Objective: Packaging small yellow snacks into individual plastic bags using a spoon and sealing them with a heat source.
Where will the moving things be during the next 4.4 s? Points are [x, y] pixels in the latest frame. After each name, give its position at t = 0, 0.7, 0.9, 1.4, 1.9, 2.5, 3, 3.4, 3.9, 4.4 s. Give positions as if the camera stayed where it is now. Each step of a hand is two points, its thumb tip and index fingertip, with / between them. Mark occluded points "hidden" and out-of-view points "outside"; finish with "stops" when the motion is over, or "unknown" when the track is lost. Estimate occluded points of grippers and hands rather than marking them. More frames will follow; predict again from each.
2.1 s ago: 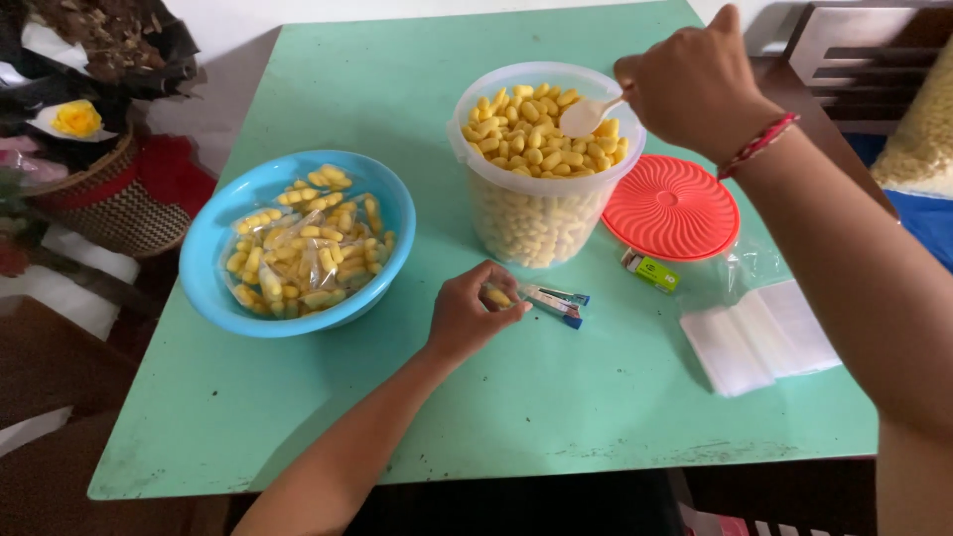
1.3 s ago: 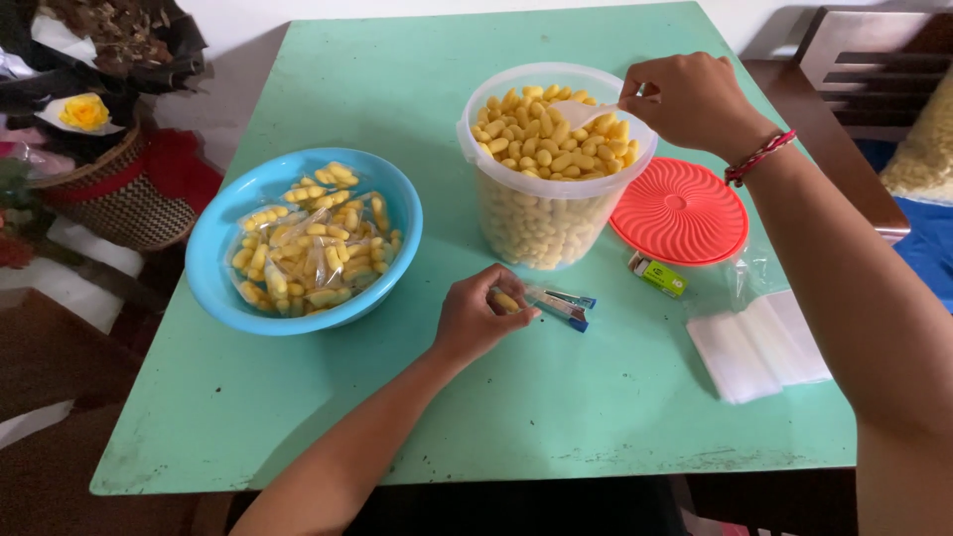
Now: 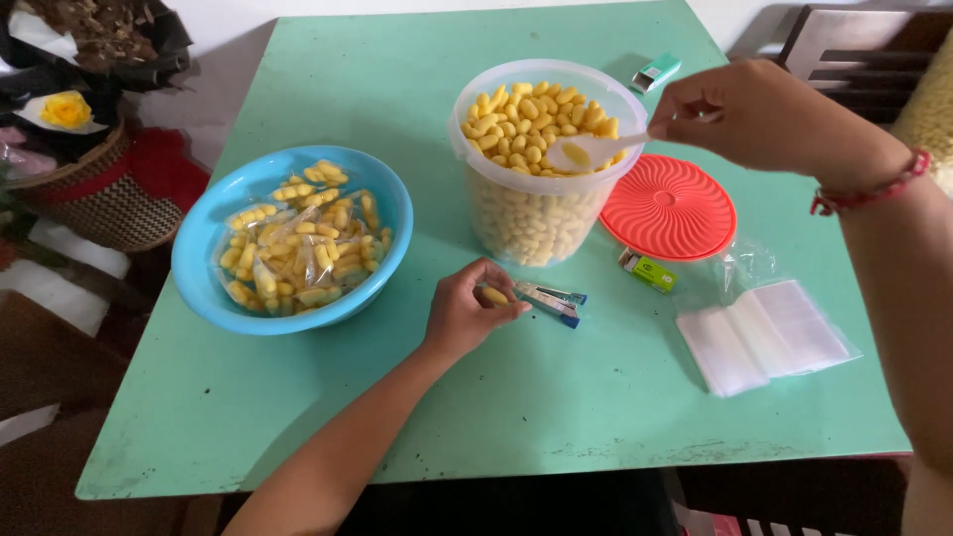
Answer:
white plastic spoon: [599, 149] [575, 240] [568, 243] [545, 257] [552, 251] [578, 181] [572, 116] [552, 118] [575, 105] [583, 114]
right hand: [667, 125]/[664, 145] [630, 213]/[624, 230] [617, 219]/[626, 232] [615, 219]/[624, 252] [614, 214]/[625, 245] [645, 132]/[662, 171] [613, 84]/[617, 108] [580, 105]/[583, 112] [614, 95]/[618, 101] [625, 102]/[631, 114]

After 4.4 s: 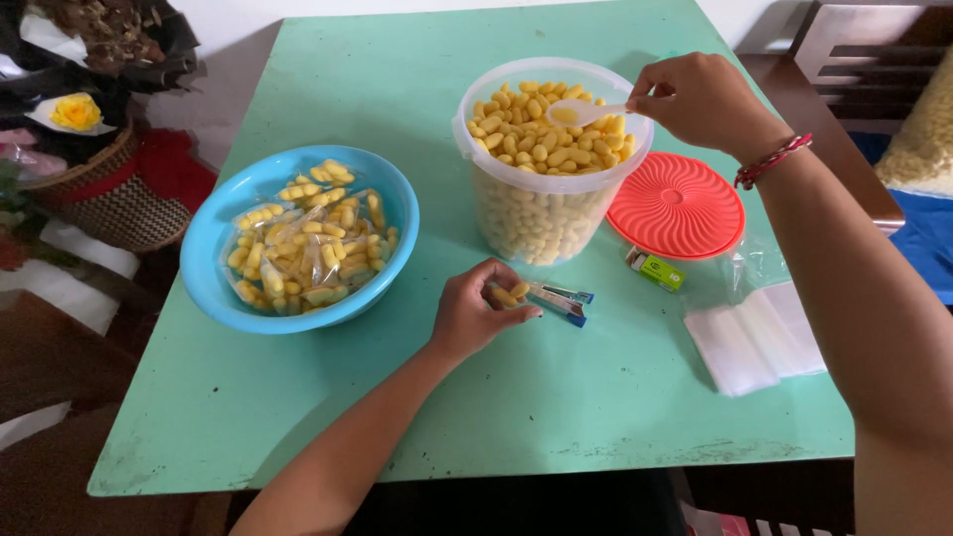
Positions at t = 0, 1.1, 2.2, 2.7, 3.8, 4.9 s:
white plastic spoon: [590, 112] [589, 237] [548, 275] [556, 266] [587, 200] [574, 119]
small clear plastic snack bag: [508, 293] [513, 295] [514, 300] [521, 298] [534, 294] [530, 294]
left hand: [539, 312]/[513, 292] [541, 309]/[520, 296] [540, 307]/[523, 299] [544, 311]/[524, 305] [536, 303]/[538, 290] [537, 305]/[532, 290]
right hand: [632, 100]/[638, 112] [647, 219]/[637, 225] [619, 241]/[621, 271] [629, 233]/[630, 260] [660, 179]/[636, 187] [615, 94]/[611, 112]

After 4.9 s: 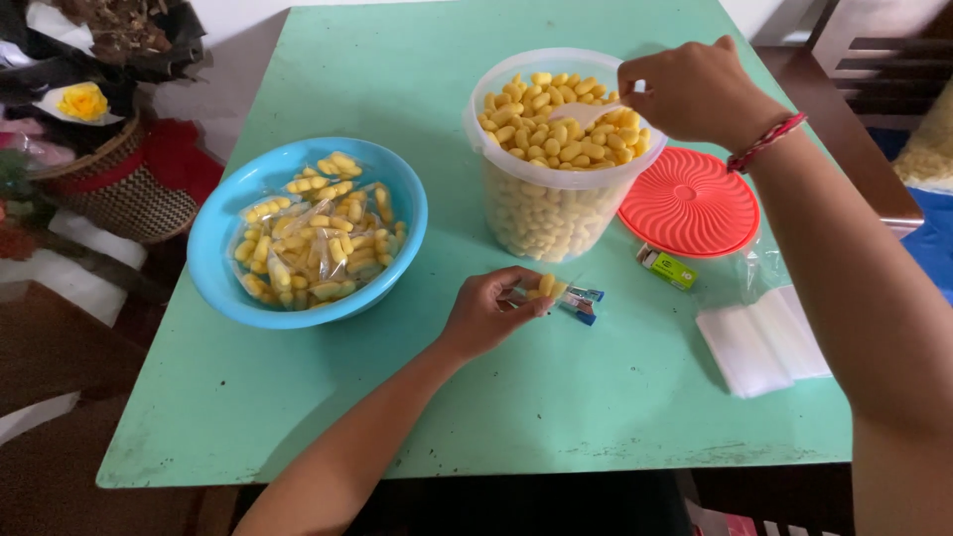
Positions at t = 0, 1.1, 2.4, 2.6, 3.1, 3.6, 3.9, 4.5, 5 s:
white plastic spoon: [591, 112] [605, 100] [618, 233] [615, 235] [582, 253] [579, 248] [578, 259] [617, 115] [581, 113]
right hand: [634, 86]/[629, 104] [669, 86]/[660, 103] [684, 214]/[687, 236] [683, 214]/[682, 230] [656, 224]/[674, 252] [657, 217]/[661, 236] [641, 232]/[651, 242] [700, 77]/[708, 79] [625, 88]/[615, 105]

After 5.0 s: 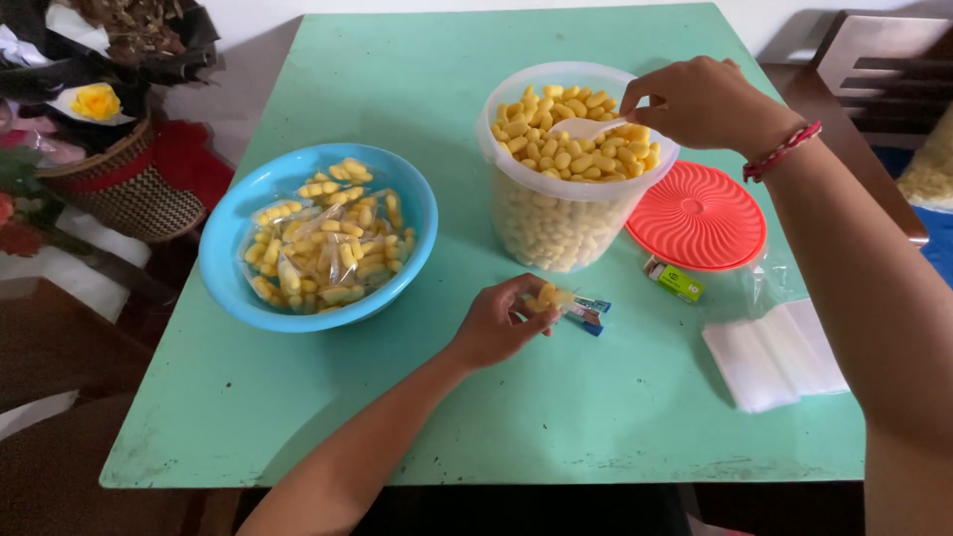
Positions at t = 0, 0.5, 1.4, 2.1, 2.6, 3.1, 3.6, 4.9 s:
white plastic spoon: [593, 127] [583, 123] [543, 124] [623, 145] [623, 251] [595, 269] [591, 261] [590, 274]
left hand: [559, 310]/[554, 304] [559, 306]/[552, 301] [556, 306]/[548, 302] [561, 313]/[551, 304] [567, 329]/[558, 314] [567, 328]/[562, 317] [567, 320]/[564, 305] [566, 318]/[556, 320]
right hand: [638, 104]/[627, 120] [618, 100]/[621, 109] [576, 105]/[578, 110] [680, 119]/[671, 127] [676, 233]/[677, 243] [634, 254]/[642, 260] [631, 231]/[675, 270] [641, 232]/[691, 277]

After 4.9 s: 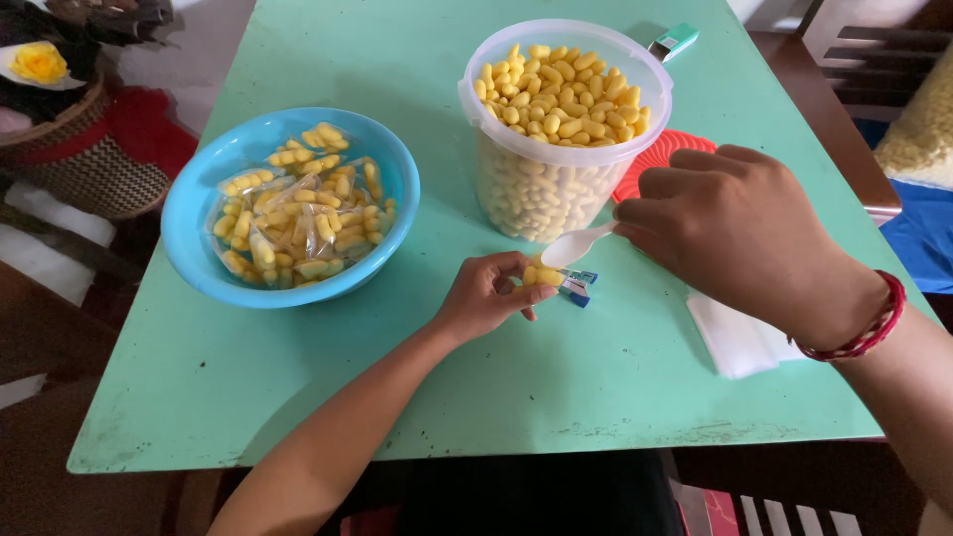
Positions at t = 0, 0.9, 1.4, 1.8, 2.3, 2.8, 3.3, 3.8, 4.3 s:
white plastic spoon: [578, 243] [572, 242] [577, 244] [581, 256] [578, 246] [602, 174] [593, 110] [614, 112] [614, 112]
left hand: [553, 290]/[543, 291] [551, 303]/[543, 289] [555, 304]/[546, 286] [552, 296]/[546, 283] [551, 299]/[546, 283] [550, 291]/[544, 276] [544, 280]/[550, 268] [546, 285]/[560, 263] [560, 293]/[559, 275]
right hand: [631, 199]/[681, 244] [617, 203]/[649, 228] [629, 208]/[663, 240] [629, 229]/[659, 247] [628, 220]/[666, 243] [662, 153]/[708, 177] [654, 112]/[631, 110] [557, 270]/[559, 244] [559, 274]/[556, 267]

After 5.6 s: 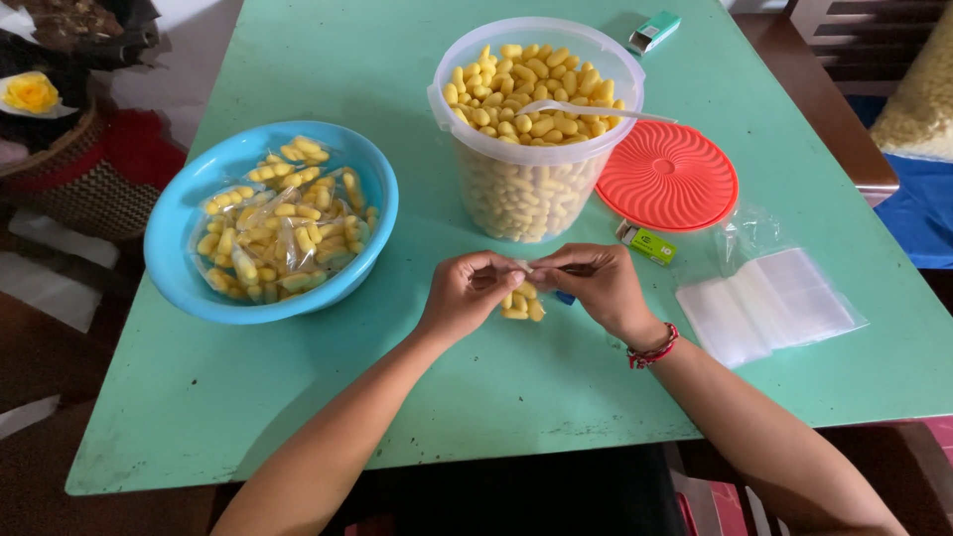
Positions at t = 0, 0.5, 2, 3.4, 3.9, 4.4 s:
left hand: [523, 274]/[522, 268] [527, 271]/[527, 262] [528, 277]/[523, 260] [510, 263]/[523, 240] [515, 262]/[529, 255] [522, 265]/[523, 259]
right hand: [534, 271]/[531, 266] [526, 286]/[520, 277] [539, 268]/[537, 259] [556, 260]/[546, 245] [559, 262]/[543, 259] [546, 268]/[536, 254]

